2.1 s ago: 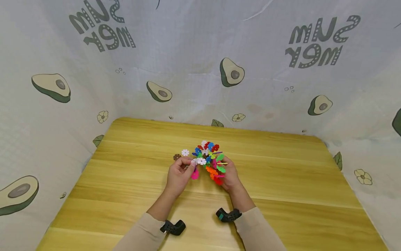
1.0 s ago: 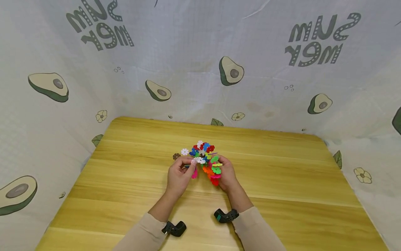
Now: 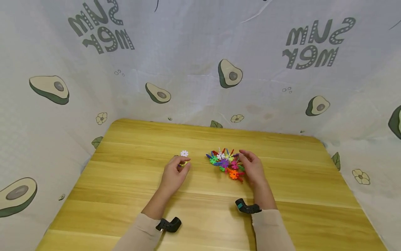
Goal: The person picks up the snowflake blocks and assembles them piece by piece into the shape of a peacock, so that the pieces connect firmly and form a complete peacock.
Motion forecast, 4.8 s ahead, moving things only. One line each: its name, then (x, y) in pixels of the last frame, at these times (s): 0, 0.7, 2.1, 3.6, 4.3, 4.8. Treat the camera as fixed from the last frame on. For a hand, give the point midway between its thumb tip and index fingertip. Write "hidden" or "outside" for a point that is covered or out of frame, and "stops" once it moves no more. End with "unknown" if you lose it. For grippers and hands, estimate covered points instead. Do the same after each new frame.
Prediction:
purple snowflake block: (176, 166) (177, 167) (184, 167) (181, 160) (185, 163) (170, 153)
yellow snowflake block: (184, 162) (184, 162) (184, 162) (194, 165) (189, 164) (175, 149)
orange snowflake block: hidden (178, 182) (191, 167) (181, 156) (186, 157) (165, 150)
left hand: (197, 163) (187, 165) (189, 164) (186, 159) (191, 162) (175, 154)
right hand: (248, 152) (194, 177) (199, 170) (198, 166) (197, 166) (184, 164)

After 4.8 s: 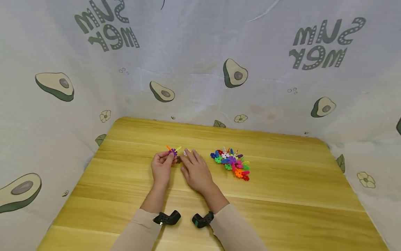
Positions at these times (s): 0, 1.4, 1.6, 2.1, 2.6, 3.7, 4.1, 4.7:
multicolored snowflake block assembly: (231, 162) (231, 162) (231, 162) (231, 162) (231, 162) (231, 162) (225, 158) (225, 168)
white snowflake block: (186, 153) hidden hidden (203, 169) (198, 162) (199, 162) (192, 160) (192, 162)
brown snowflake block: (179, 160) hidden hidden (191, 161) (192, 158) (194, 158) (187, 156) (186, 157)
purple snowflake block: (174, 152) (194, 161) (195, 161) (185, 156) (187, 156) (192, 164) hidden hidden
yellow snowflake block: (179, 149) (195, 154) (196, 154) (184, 150) (183, 153) (189, 169) (183, 169) (183, 171)
orange snowflake block: (169, 149) (187, 161) (188, 163) (178, 157) (181, 162) (192, 172) (188, 168) (188, 169)
left hand: (178, 153) (200, 167) (200, 168) (189, 156) (194, 160) (198, 157) (193, 158) (193, 159)
right hand: (187, 163) (204, 168) (203, 168) (209, 168) (204, 164) (204, 164) (238, 150) (238, 159)

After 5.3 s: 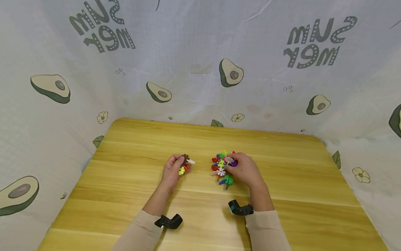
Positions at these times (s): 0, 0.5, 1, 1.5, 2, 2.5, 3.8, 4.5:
multicolored snowflake block assembly: (224, 168) (216, 159) (212, 160) (212, 160) (209, 161) (208, 162) (212, 160) (207, 159)
white snowflake block: (190, 162) (196, 158) (200, 158) (200, 159) (200, 159) (199, 159) (207, 156) hidden
brown snowflake block: (185, 158) (189, 157) (193, 158) (193, 159) (193, 159) (194, 157) (203, 152) hidden
yellow snowflake block: (182, 170) (188, 170) (195, 173) (194, 173) (193, 173) (195, 171) (199, 159) hidden
left hand: (191, 158) (194, 159) (198, 162) (198, 163) (199, 163) (200, 160) (208, 173) (193, 154)
right hand: (234, 163) (228, 154) (224, 155) (224, 155) (221, 157) (221, 158) (229, 150) (237, 158)

